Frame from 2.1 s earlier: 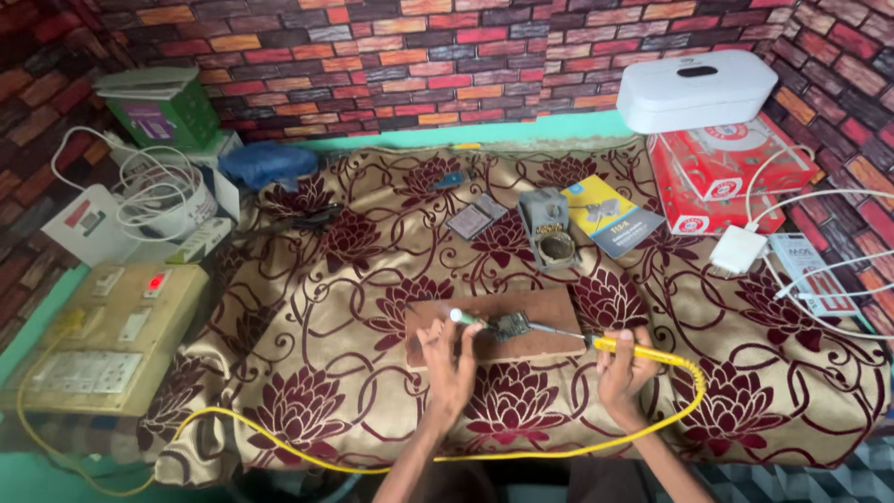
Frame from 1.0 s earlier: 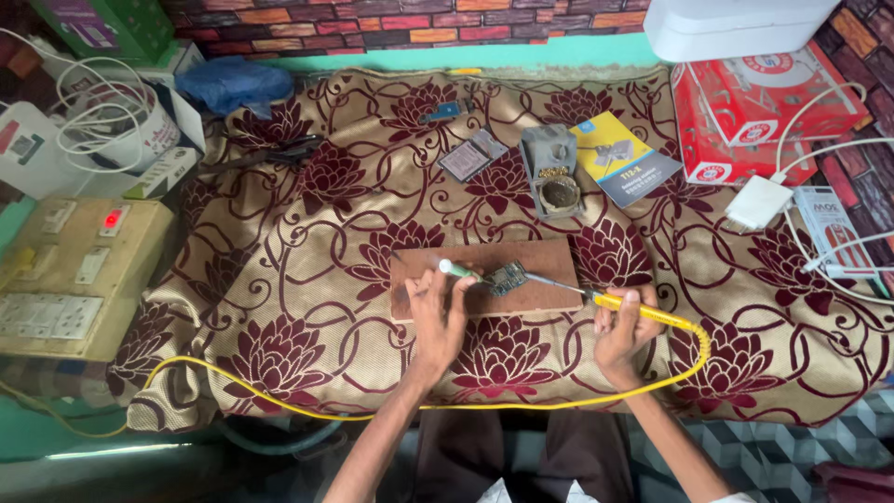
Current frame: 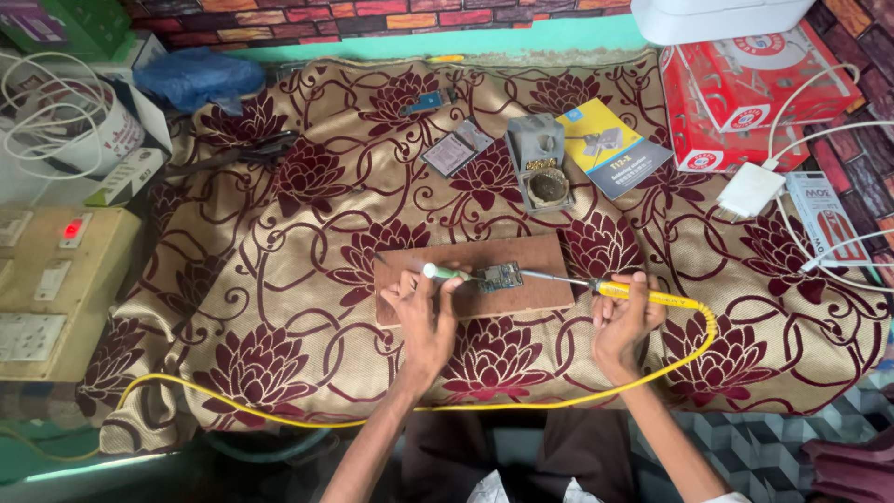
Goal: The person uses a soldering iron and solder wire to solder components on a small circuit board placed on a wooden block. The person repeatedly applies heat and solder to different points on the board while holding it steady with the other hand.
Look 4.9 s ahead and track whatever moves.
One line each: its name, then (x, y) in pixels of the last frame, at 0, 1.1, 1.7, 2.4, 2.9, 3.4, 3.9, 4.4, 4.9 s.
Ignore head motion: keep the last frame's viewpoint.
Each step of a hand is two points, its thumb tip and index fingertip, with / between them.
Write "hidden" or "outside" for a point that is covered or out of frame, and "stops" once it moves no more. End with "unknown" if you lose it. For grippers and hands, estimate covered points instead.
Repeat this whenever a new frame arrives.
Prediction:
yellow soldering iron: (609, 288) (595, 285) (608, 215) (602, 272) (579, 289) (577, 297) (575, 301) (552, 309) (576, 297)
right hand: (641, 277)/(618, 286) (620, 274)/(597, 281) (619, 212)/(615, 205) (636, 258)/(605, 262) (600, 284)/(583, 286) (597, 293)/(584, 292) (596, 297)/(583, 298) (555, 303)/(559, 315) (600, 292)/(588, 290)

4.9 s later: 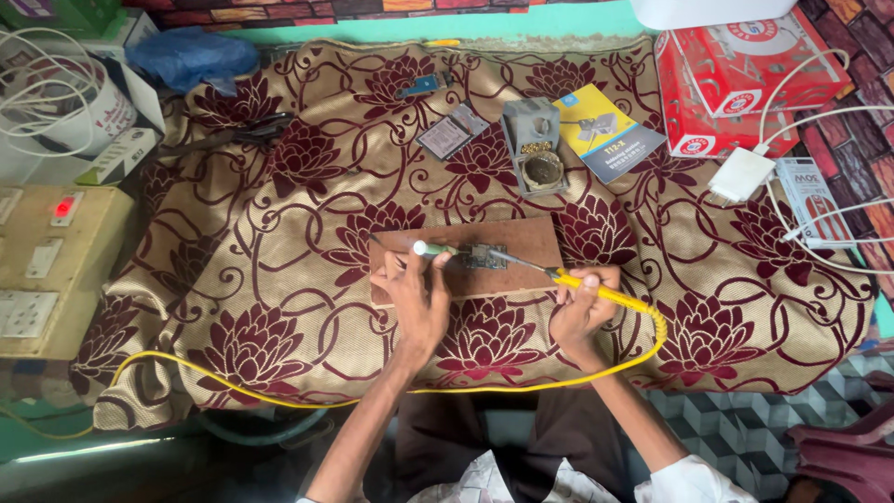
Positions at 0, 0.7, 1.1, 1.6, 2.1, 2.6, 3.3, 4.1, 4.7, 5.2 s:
yellow soldering iron: (568, 281) (576, 279) (580, 273) (589, 272) (582, 271) (573, 271) (569, 270) (584, 268) (585, 271) (572, 278)
small green screwdriver with white cap: (436, 250) (442, 257) (449, 254) (459, 261) (461, 259) (460, 266) (455, 259) (444, 252) (430, 244) (451, 252)
small circuit board: (486, 257) (486, 254) (488, 255) (505, 263) (497, 261) stops
left hand: (440, 261)/(443, 254) (443, 260)/(451, 250) (452, 258)/(456, 252) (456, 267)/(473, 255) (454, 263)/(470, 251) (455, 275)/(473, 258) (446, 274)/(462, 261) (442, 266)/(451, 247) (433, 243)/(446, 236) (448, 258)/(463, 250)
right hand: (592, 275)/(581, 274) (599, 273)/(588, 274) (607, 261)/(591, 268) (618, 261)/(599, 267) (604, 262)/(587, 270) (595, 260)/(582, 269) (588, 256)/(574, 269) (616, 263)/(593, 263) (621, 261)/(597, 267) (594, 262)/(582, 274)

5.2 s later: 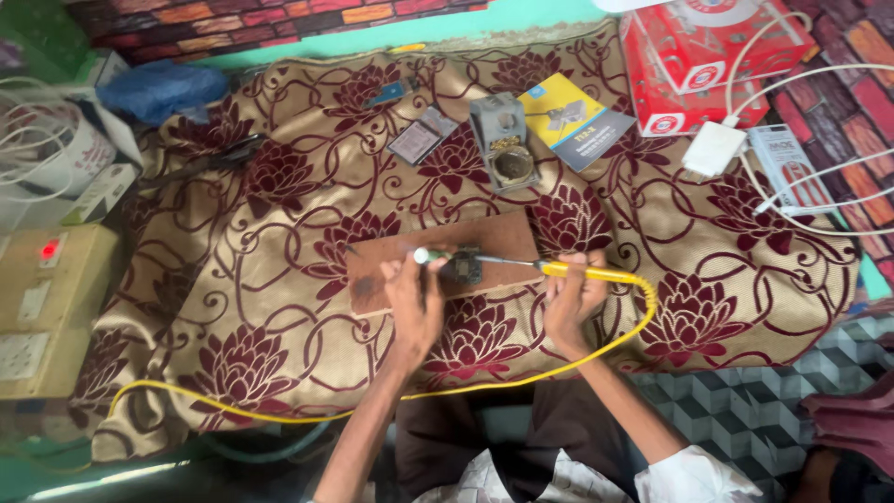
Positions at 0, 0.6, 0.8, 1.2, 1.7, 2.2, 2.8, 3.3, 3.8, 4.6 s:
left hand: (432, 260)/(446, 251) (428, 267)/(435, 257) (425, 266)/(437, 252) (425, 271)/(438, 259) (430, 267)/(440, 258) (426, 272)/(430, 245) (431, 280)/(424, 232) (435, 281)/(428, 231) (435, 278)/(414, 227) (432, 291)/(425, 237)

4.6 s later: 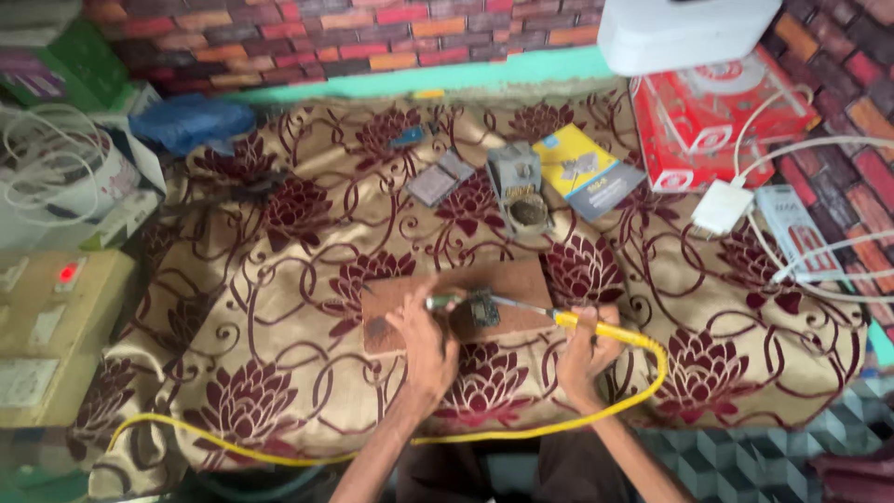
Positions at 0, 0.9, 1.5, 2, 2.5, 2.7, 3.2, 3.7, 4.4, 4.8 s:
yellow soldering iron: (568, 320) (572, 316) (570, 320) (574, 314) (573, 313) (572, 315) (570, 312) (567, 319) (546, 333) (547, 334)
small green screwdriver with white cap: (441, 300) (441, 300) (442, 298) (443, 295) (441, 292) (443, 293) (443, 290) (444, 289) (435, 287) (428, 280)
small circuit board: (483, 309) (487, 309) (487, 309) (487, 309) (487, 309) (487, 309) (492, 310) (488, 314) (467, 319) (467, 319)
left hand: (439, 330)/(437, 277) (439, 314)/(428, 263) (440, 318)/(427, 267) (444, 315)/(431, 262) (443, 312)/(427, 260) (443, 315)/(425, 259) (443, 310)/(425, 269) (432, 294)/(429, 268) (429, 290)/(416, 259) (422, 297)/(408, 252)
right hand: (587, 306)/(579, 316) (593, 305)/(583, 314) (594, 312)/(579, 317) (598, 304)/(583, 312) (596, 298)/(584, 311) (594, 301)/(581, 311) (592, 303)/(583, 311) (585, 307)/(576, 315) (553, 333)/(558, 334) (553, 334)/(558, 332)

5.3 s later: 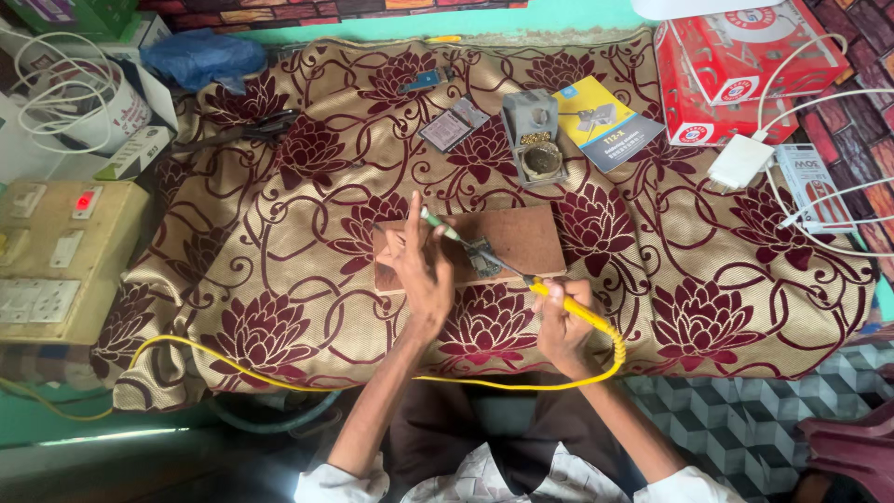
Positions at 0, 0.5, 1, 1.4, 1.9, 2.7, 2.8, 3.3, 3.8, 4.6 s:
yellow soldering iron: (546, 291) (554, 278) (566, 272) (575, 270) (589, 279) (569, 274) (572, 269) (634, 213) (477, 246) (620, 247)
small green screwdriver with white cap: (441, 226) (436, 227) (435, 230) (447, 231) (587, 219) (407, 226) (412, 230) (410, 231) (391, 236) (425, 234)
left hand: (435, 238)/(413, 194) (429, 238)/(411, 194) (425, 242)/(409, 200) (442, 240)/(422, 201) (576, 229)/(566, 179) (401, 233)/(375, 201) (406, 236)/(382, 204) (407, 234)/(382, 206) (402, 235)/(377, 204) (422, 231)/(396, 198)
right hand: (551, 287)/(554, 292) (565, 272)/(561, 275) (589, 268)/(575, 266) (602, 263)/(585, 261) (599, 257)/(587, 263) (591, 265)/(575, 270) (603, 260)/(585, 263) (670, 229)/(655, 206) (502, 262)/(490, 238) (668, 241)/(628, 236)

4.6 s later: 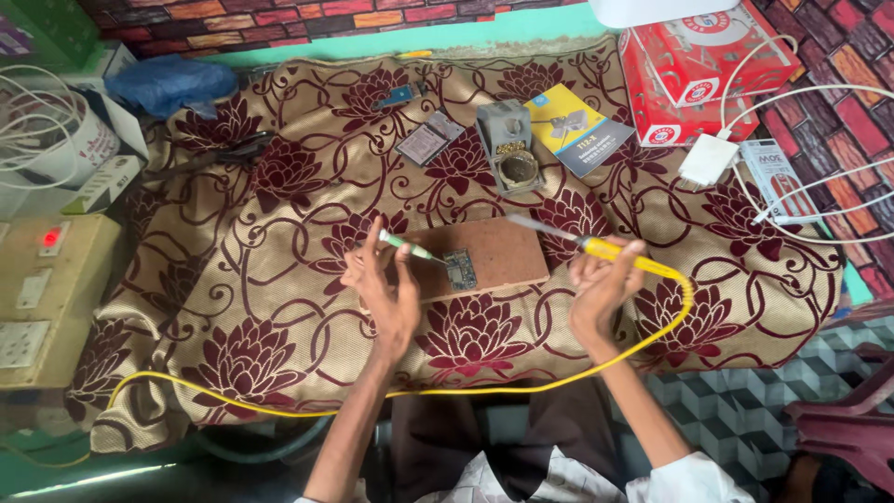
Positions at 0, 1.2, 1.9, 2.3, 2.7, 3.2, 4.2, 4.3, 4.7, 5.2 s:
yellow soldering iron: (601, 249) (544, 272) (547, 270) (537, 270) (546, 274) (549, 272) (553, 270) (554, 270) (556, 271) (549, 276)
small green screwdriver with white cap: (408, 247) (415, 248) (417, 247) (419, 245) (411, 242) (307, 232) (384, 231) (396, 233) (418, 237) (409, 248)
left hand: (405, 245)/(377, 214) (420, 247)/(393, 215) (425, 249)/(393, 212) (421, 253)/(394, 210) (414, 256)/(385, 212) (315, 220)/(267, 199) (394, 236)/(366, 196) (407, 238)/(382, 198) (432, 238)/(406, 205) (419, 251)/(390, 219)
right hand: (646, 241)/(608, 238) (564, 251)/(553, 266) (570, 250)/(557, 259) (555, 253)/(544, 262) (572, 253)/(554, 263) (578, 248)/(559, 257) (583, 246)/(564, 260) (580, 249)/(564, 262) (579, 248)/(564, 260) (574, 253)/(559, 264)

